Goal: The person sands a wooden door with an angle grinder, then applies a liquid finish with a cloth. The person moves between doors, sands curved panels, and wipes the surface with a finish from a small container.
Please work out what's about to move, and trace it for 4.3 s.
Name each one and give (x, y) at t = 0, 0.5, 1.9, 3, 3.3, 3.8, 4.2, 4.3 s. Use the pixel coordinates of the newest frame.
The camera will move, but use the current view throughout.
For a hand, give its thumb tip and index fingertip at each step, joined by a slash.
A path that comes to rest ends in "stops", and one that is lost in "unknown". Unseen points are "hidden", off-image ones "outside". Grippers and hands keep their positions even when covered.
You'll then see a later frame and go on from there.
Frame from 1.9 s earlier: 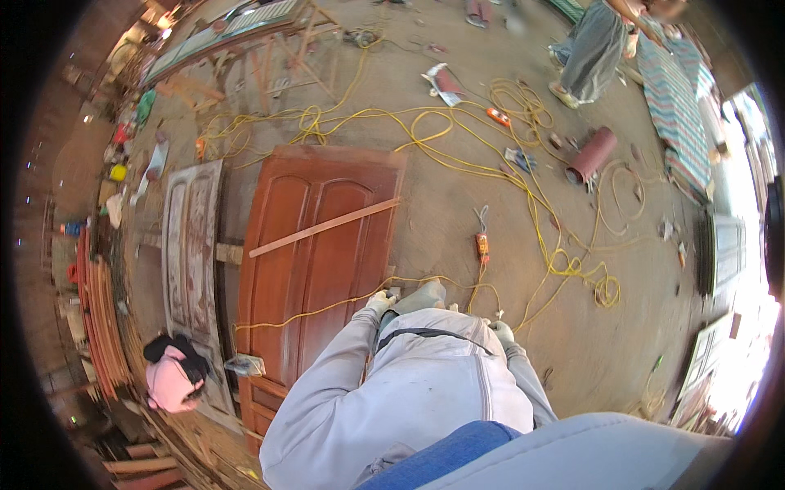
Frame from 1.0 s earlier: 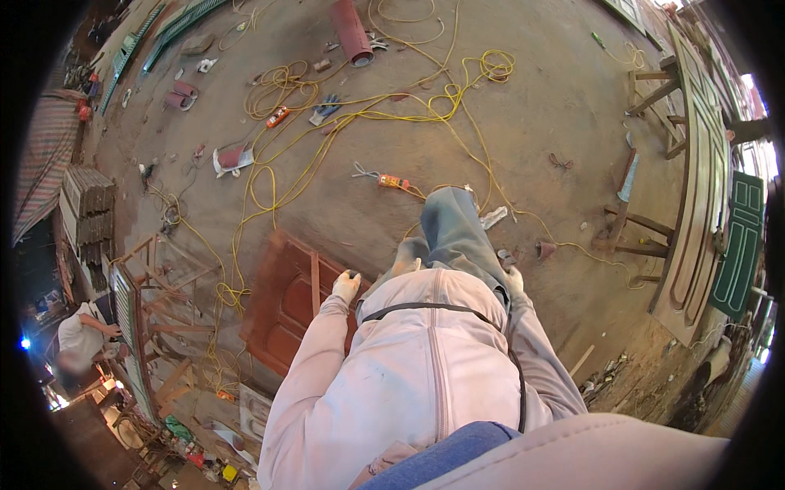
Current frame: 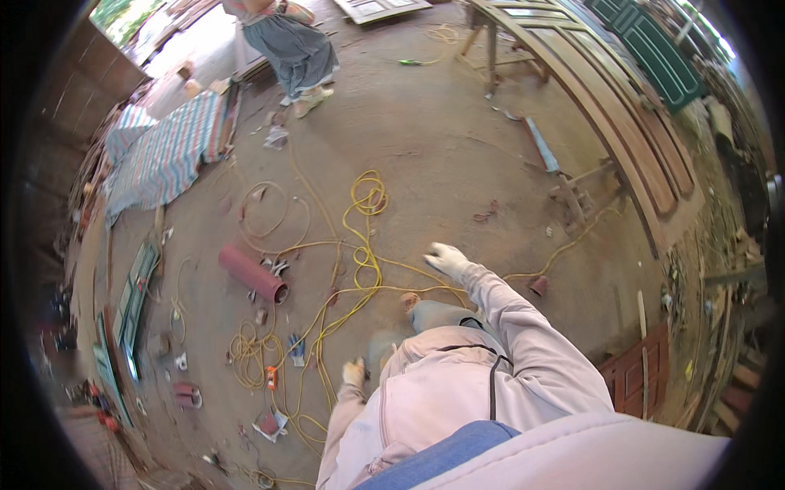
left hand: (360, 355)/(355, 362) (345, 286)/(339, 290) (409, 137)/(403, 141) (418, 55)/(417, 59) (420, 58)/(418, 61) (402, 57)/(397, 64) (408, 60)/(404, 67) (411, 64)/(407, 71)
right hand: (424, 256)/(428, 251) (566, 119)/(567, 120) (489, 171)/(493, 180) (489, 58)/(496, 58) (505, 56)/(515, 47) stops

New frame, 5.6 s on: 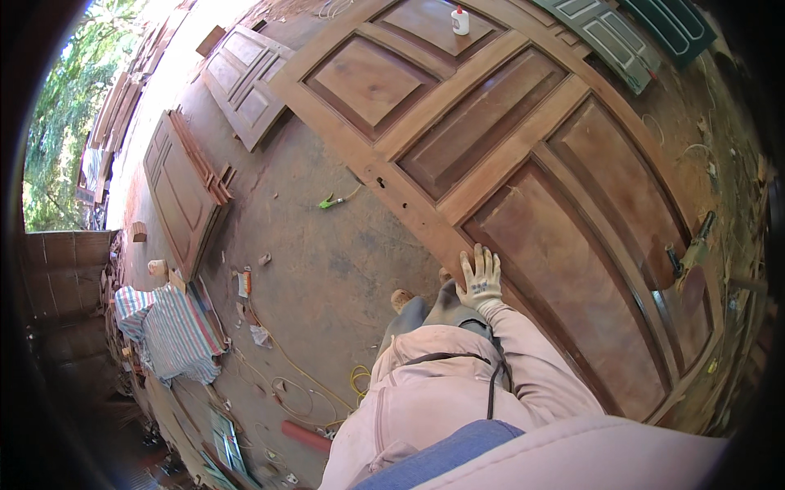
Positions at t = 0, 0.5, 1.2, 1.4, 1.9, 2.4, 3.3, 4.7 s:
left hand: (350, 397)/(354, 401) (369, 353)/(365, 351) (428, 386)/(428, 389) (435, 392)/(438, 388) (363, 403)/(364, 406) (334, 356)/(336, 357) (382, 394)/(387, 394) (339, 272)/(338, 262)
right hand: (459, 286)/(464, 252) (461, 282)/(466, 248) (489, 257)/(489, 224) (485, 255)/(491, 214) (360, 350)/(360, 346) (475, 303)/(476, 301) (373, 245)/(375, 243) (442, 287)/(475, 255)

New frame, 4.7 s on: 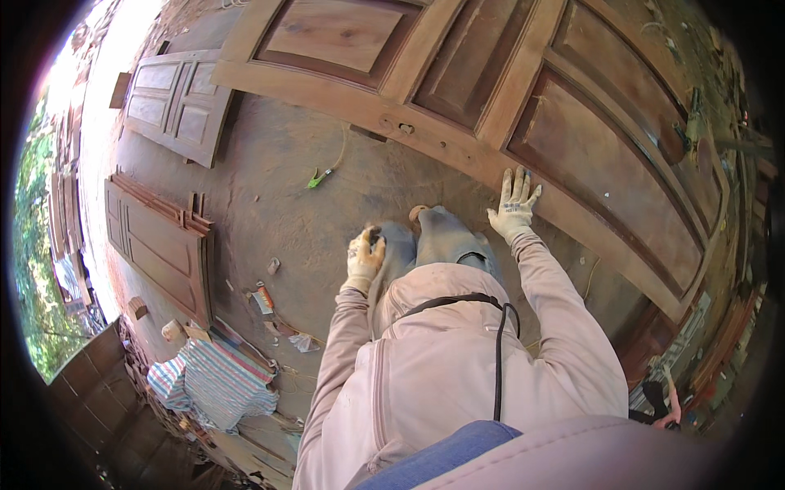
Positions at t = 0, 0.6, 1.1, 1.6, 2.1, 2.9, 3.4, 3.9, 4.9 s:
left hand: (381, 241)/(373, 231) (312, 268)/(311, 270) (316, 196)/(317, 196) (345, 238)/(339, 239) (356, 196)/(335, 171) (382, 115)/(388, 97) (385, 115)/(395, 107) (367, 135)/(384, 109) (364, 150)/(383, 111)
right hand: (489, 213)/(512, 170) (478, 199)/(518, 169) (474, 200)/(517, 171) (476, 204)/(517, 173) (480, 205)/(521, 171) (480, 203)/(520, 169) (478, 206)/(520, 174) (474, 211)/(512, 183) (461, 197)/(513, 179)

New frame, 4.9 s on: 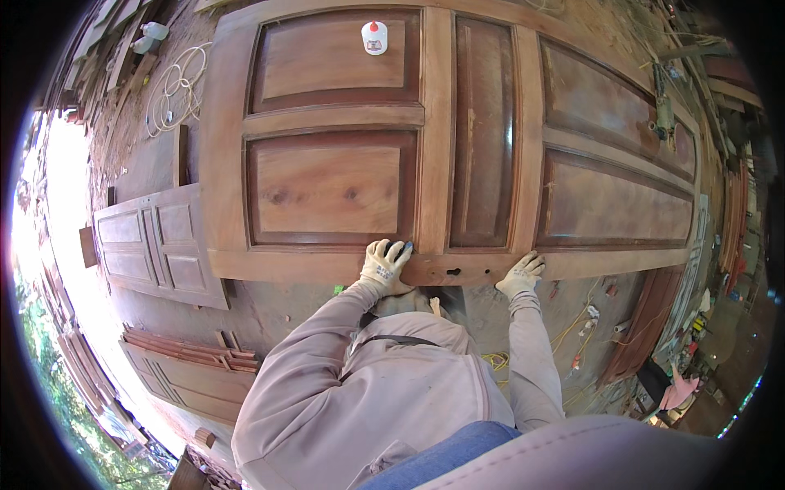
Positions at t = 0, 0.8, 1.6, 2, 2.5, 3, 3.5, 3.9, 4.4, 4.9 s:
left hand: (409, 286)/(411, 246) (411, 281)/(408, 241) (411, 244)/(398, 209) (466, 250)/(447, 217) (584, 290)/(588, 270) (701, 360)/(701, 359) (715, 341)/(716, 339) (684, 251)/(689, 235) (678, 193)/(678, 178) (675, 193)/(678, 189)
right hand: (499, 284)/(535, 252) (488, 281)/(524, 253) (415, 363)/(413, 363) (481, 363)/(474, 364) (507, 361)/(504, 361) (548, 354)/(542, 354) (624, 339)/(622, 340) (649, 305)/(647, 310) (671, 271)/(670, 273) (685, 189)/(684, 189)

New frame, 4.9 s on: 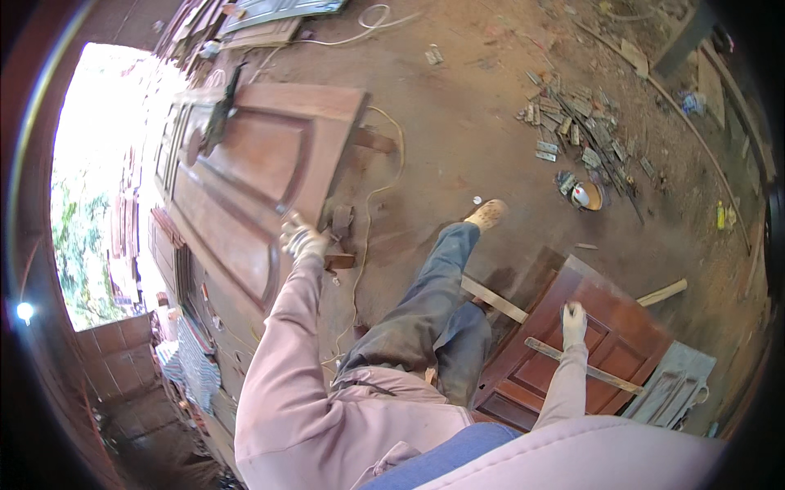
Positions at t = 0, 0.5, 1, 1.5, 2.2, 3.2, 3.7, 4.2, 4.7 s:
cut-down can of brown powder: (587, 196) (587, 196) (585, 204) (541, 203) (331, 245) (293, 270) (293, 262) stops
white glue bottle with red cap: (580, 196) (580, 196) (582, 201) (541, 205) (333, 255) (288, 261) (280, 275) stops
left hand: (328, 232)/(292, 211) (271, 253)/(249, 228) (268, 265)/(247, 239) (328, 232)/(308, 214) (341, 300)/(336, 292) (285, 304)/(296, 286) (278, 287)/(276, 267) (306, 306)/(310, 286) (328, 248)/(328, 249)
right hand: (564, 307)/(567, 307) (569, 235)/(579, 230) (572, 226)/(571, 218) (541, 239)/(539, 234) (371, 275)/(363, 275) (303, 268)/(287, 249) (276, 265)/(278, 262) (293, 131)/(303, 133) (270, 118)/(278, 122)

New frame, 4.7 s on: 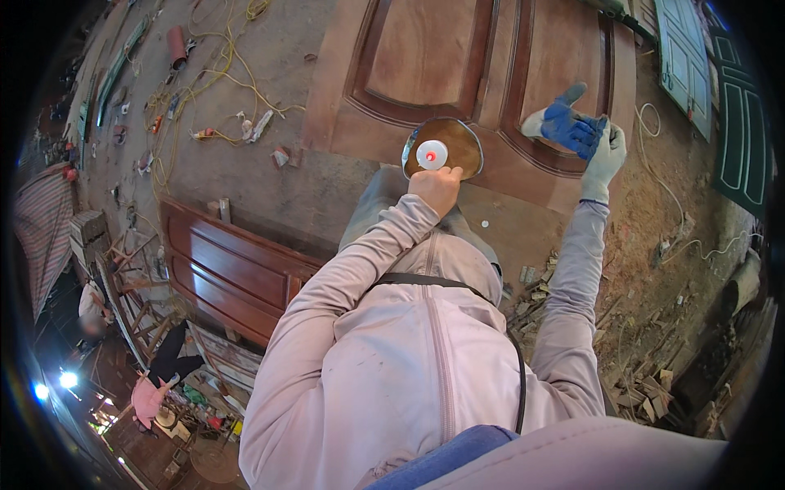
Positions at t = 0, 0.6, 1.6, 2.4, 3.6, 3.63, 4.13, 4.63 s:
left hand: (461, 181)/(457, 175) (488, 191)/(485, 186) (475, 177)/(473, 174) (564, 166)/(562, 167) (574, 155)/(578, 159) (571, 159)/(574, 158) (554, 122)/(565, 135) (456, 24)/outside
right hand: (607, 121)/(599, 123) (620, 141)/(608, 140) (595, 124)/(588, 123) (612, 171)/(617, 171) (567, 198)/(577, 189) (571, 193)/(577, 184) (519, 164)/(521, 152) (526, 158)/(549, 127)

